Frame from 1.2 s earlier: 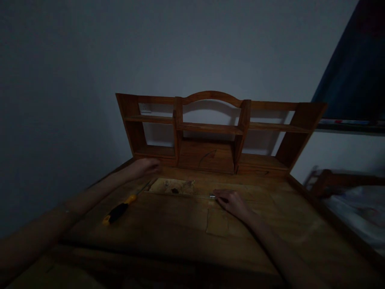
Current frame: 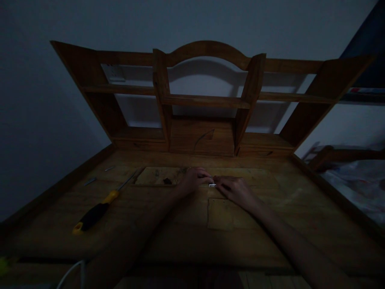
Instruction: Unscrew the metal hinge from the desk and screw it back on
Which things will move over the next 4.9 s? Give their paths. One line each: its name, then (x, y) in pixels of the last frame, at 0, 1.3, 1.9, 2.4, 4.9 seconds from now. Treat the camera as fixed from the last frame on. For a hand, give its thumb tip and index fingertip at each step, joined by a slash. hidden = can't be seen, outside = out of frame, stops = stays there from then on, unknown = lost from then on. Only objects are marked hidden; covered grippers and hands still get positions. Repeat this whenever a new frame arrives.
left hand: (213, 180)/(212, 181) (213, 182)/(211, 181) (212, 182)/(211, 182) (212, 181)/(211, 182) (216, 188)/(212, 181)

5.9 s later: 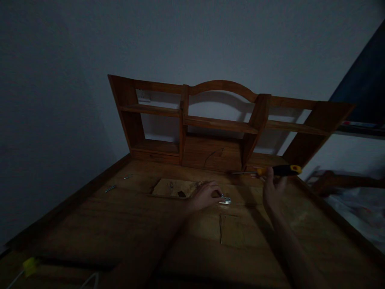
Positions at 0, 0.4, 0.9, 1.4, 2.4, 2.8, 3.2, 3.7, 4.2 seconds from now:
yellow and black screwdriver: (274, 171) (270, 172) (249, 177) (247, 177) (226, 165) (233, 163) stops
right hand: (235, 177)/(237, 170) (255, 175)/(257, 170) (241, 185)/(241, 180) (239, 186)/(239, 178) (225, 170)/(224, 151) (236, 164)/(227, 150) (234, 162)/(238, 158) (231, 163)/(230, 157) (232, 161)/(234, 155)

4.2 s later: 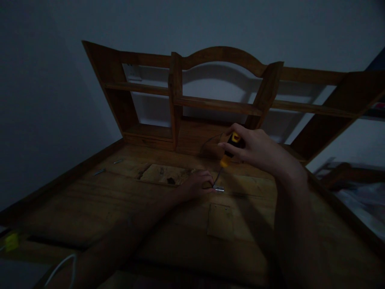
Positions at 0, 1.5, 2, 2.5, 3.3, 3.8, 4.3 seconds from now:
right hand: (223, 145)/(227, 139) (223, 142)/(217, 127) (223, 143)/(217, 129) (227, 141)/(217, 129) (226, 138)/(222, 133) (230, 138)/(222, 131) (220, 141)/(235, 141)

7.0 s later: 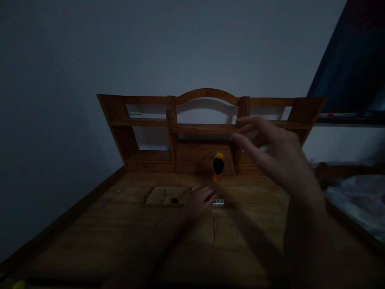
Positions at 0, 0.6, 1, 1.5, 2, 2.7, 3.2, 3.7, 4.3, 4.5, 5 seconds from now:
left hand: (215, 195)/(214, 199) (215, 196)/(213, 200) (217, 207)/(213, 201) (217, 203)/(213, 201) stops
right hand: (234, 149)/(232, 130) (224, 163)/(216, 155) (219, 163)/(222, 159) (212, 162)/(218, 161) (215, 162)/(216, 161) (218, 162)/(213, 158) (214, 161)/(214, 158) (215, 160)/(211, 155) (213, 161)/(209, 155) (211, 161)/(210, 159) (218, 160)/(211, 157)

